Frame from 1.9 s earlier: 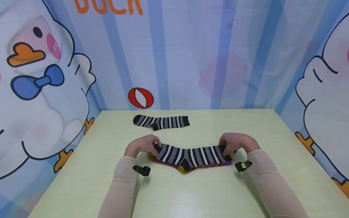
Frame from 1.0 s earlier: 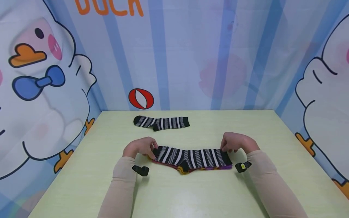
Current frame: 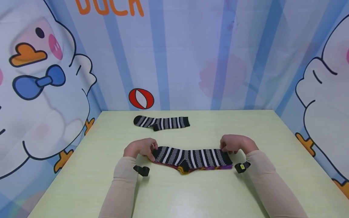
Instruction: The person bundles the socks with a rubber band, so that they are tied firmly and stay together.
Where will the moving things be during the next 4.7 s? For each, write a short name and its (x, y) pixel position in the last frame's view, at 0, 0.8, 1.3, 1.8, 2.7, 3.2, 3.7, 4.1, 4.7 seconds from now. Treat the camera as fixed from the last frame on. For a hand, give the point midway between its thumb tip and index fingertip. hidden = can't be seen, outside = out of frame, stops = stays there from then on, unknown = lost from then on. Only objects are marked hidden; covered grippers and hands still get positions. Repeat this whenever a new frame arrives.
left hand: (157, 151) (157, 152) (157, 152) (157, 151) (145, 121) (146, 117) (142, 121) stops
right hand: (218, 148) (218, 149) (219, 149) (218, 148) (188, 121) (174, 119) (178, 123) (182, 126) (182, 124)

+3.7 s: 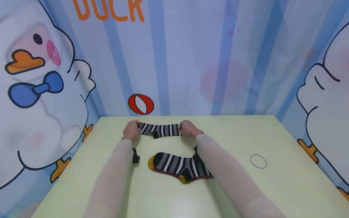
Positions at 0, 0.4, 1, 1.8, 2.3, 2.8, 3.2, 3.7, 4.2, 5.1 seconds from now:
black and white striped sock: (160, 130) (161, 133) (161, 135) (166, 137) (179, 141) (194, 150) (197, 165) (196, 167) stops
left hand: (142, 127) (142, 127) (143, 129) (146, 127) (154, 131) (164, 135) (169, 144) (166, 153) (165, 156) (164, 157)
right hand: (179, 129) (183, 131) (182, 129) (187, 128) (203, 133) (217, 141) (222, 152) (219, 156) (220, 159) (220, 159)

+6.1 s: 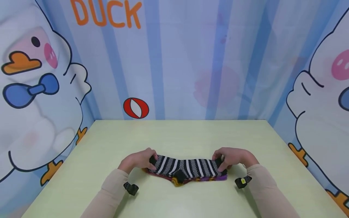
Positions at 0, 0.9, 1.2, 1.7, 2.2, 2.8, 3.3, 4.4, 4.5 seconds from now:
stack of colorful socks: (180, 183) (180, 183) (180, 183) (180, 183) (180, 183) (180, 183) (188, 169) stops
left hand: (157, 160) (157, 160) (158, 157) (185, 152) (212, 165) (223, 169) (222, 173) stops
right hand: (212, 162) (212, 162) (211, 160) (231, 151) (241, 156) stops

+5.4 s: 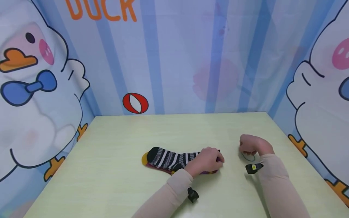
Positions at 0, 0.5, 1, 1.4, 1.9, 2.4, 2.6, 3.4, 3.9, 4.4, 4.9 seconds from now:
black and white striped sock: (181, 160) (180, 161) (179, 161) (181, 161) (180, 161) (178, 160) (175, 160) (173, 158) (171, 156) (172, 156) (174, 157)
stack of colorful socks: (182, 165) (181, 166) (180, 166) (182, 166) (181, 166) (181, 164) (187, 166) (187, 165) (185, 166) (187, 166) (189, 165)
thin blue rubber band: (248, 156) (243, 149) (253, 127) (252, 130) (254, 131) (226, 143) (217, 145) (207, 139) (204, 140) (204, 144) (205, 148)
left hand: (219, 159) (219, 159) (218, 160) (218, 160) (218, 160) (210, 149) (206, 145) (201, 140) (202, 141) (203, 140) (203, 144)
right hand: (239, 147) (236, 140) (246, 120) (246, 123) (243, 123) (219, 139) (211, 141) (201, 138) (198, 140) (198, 143) (203, 141)

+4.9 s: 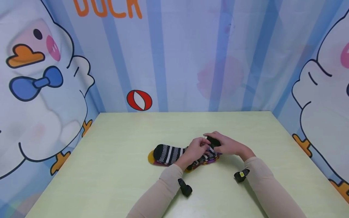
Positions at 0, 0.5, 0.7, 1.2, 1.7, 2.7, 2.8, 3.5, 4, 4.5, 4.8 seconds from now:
thin blue rubber band: (208, 146) (210, 150) (209, 150) (208, 151) hidden hidden hidden hidden hidden (214, 149) (215, 149)
left hand: (206, 142) (204, 146) (204, 145) (206, 144) (210, 148) (210, 142) (211, 143) (212, 147) (208, 148) (206, 146) (206, 146)
right hand: (206, 139) (208, 141) (209, 141) (211, 137) (214, 137) (208, 136) (208, 137) (208, 134) (208, 133) (211, 146) (211, 149)

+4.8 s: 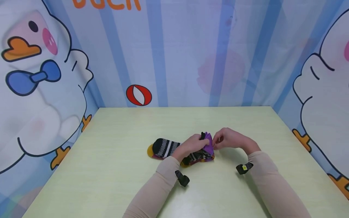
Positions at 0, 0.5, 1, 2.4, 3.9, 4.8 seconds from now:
thin blue rubber band: (215, 145) (219, 145) (229, 141) (216, 128) hidden hidden
right hand: (210, 145) (223, 144) (238, 137) (209, 121) (202, 139) (204, 134)

